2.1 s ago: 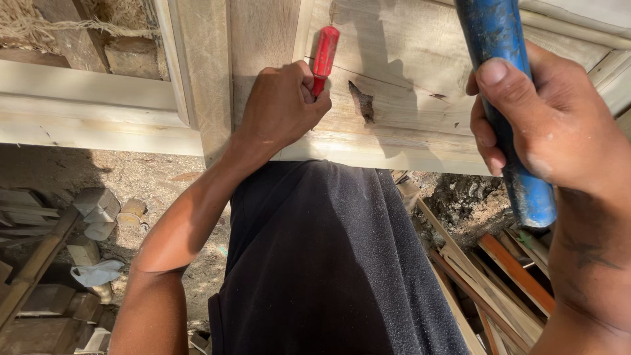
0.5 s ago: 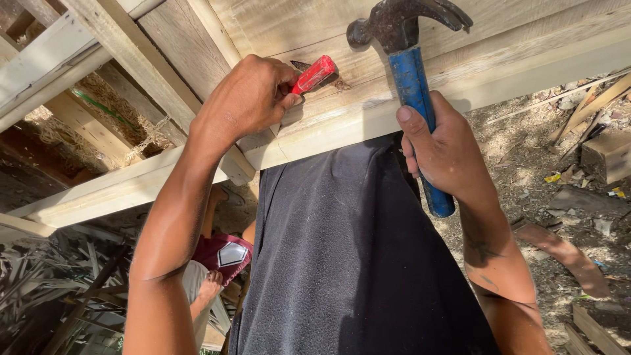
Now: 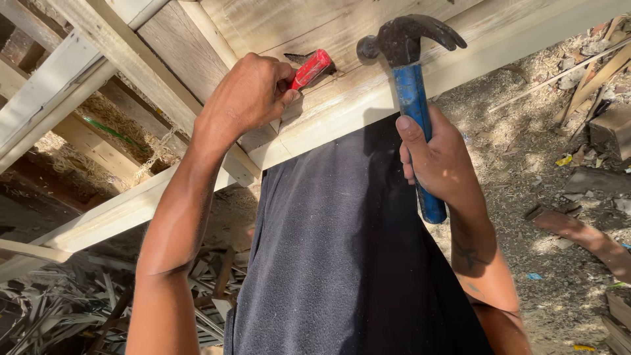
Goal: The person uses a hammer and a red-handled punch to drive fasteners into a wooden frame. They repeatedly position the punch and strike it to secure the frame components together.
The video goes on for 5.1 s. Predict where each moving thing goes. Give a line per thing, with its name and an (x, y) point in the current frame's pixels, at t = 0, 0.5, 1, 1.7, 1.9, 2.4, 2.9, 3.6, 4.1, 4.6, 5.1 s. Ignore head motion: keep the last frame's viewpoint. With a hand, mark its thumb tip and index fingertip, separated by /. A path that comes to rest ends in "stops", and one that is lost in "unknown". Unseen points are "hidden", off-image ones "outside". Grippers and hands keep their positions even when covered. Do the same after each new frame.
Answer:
blue-handled claw hammer: (412, 96) (412, 96) (420, 88) (407, 94) (403, 101) (402, 106) (404, 110) (401, 111) (444, 90) (436, 97) (403, 112)
red-handled punch: (304, 76) (308, 77) (309, 77) (308, 80) (314, 83) (313, 84) (312, 83) (311, 80) (308, 79) (315, 85) (304, 79)
right hand: (399, 115)/(403, 128) (401, 116)/(403, 131) (415, 110)/(400, 127) (407, 116)/(396, 135) (405, 118)/(396, 139) (404, 125)/(392, 143) (406, 129)/(391, 149) (410, 127)/(393, 148) (439, 104)/(425, 126) (439, 110)/(418, 132) (415, 120)/(398, 144)

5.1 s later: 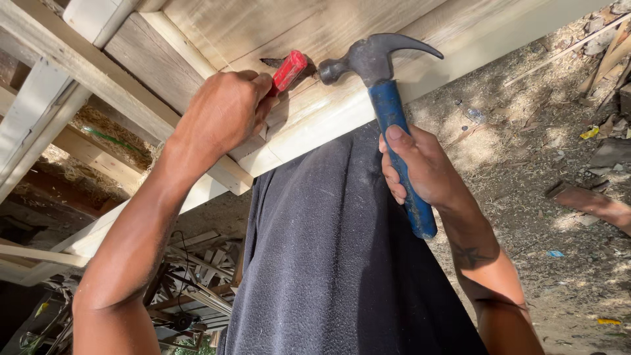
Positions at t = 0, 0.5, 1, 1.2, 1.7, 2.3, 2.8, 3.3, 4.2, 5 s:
blue-handled claw hammer: (389, 110) (446, 64) (412, 81) (409, 86) (394, 105) (459, 91) (458, 75) (419, 77) hidden (419, 56)
red-handled punch: (283, 78) (292, 78) (295, 84) (295, 83) (300, 85) (297, 89) (287, 78) (186, 9) outside outside
left hand: (276, 95)/(271, 89) (275, 95)/(272, 91) (279, 98)/(275, 94) (278, 100)/(275, 95) (285, 99)/(278, 94) (289, 100)/(282, 95) (275, 102)/(273, 90) (189, 19)/(183, 9) (212, 22)/outside (212, 27)/outside
right hand: (400, 121)/(387, 144) (448, 83)/(425, 110) (408, 98)/(398, 125) (407, 106)/(398, 129) (400, 121)/(388, 143) (453, 114)/(428, 133) (454, 96)/(429, 118) (414, 96)/(402, 120) unknown

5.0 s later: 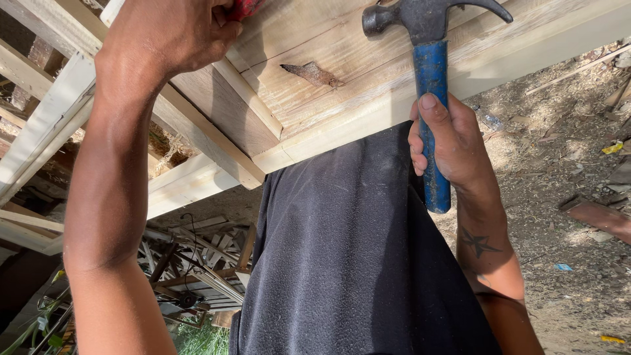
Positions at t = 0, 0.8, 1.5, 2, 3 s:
blue-handled claw hammer: (431, 77) (368, 42) (366, 40) (458, 27) (429, 37)
red-handled punch: (240, 10) (255, 15) (261, 13) (250, 7) (172, 14)
left hand: (233, 37)/(227, 10) (240, 35)/(231, 25) (243, 33)/(236, 24) (236, 30)/(230, 21) (159, 0)/(149, 11)
right hand: (428, 94)/(413, 118) (370, 62)/(364, 93) (392, 45)/(371, 80) (462, 46)/(428, 79) (433, 54)/(413, 86)

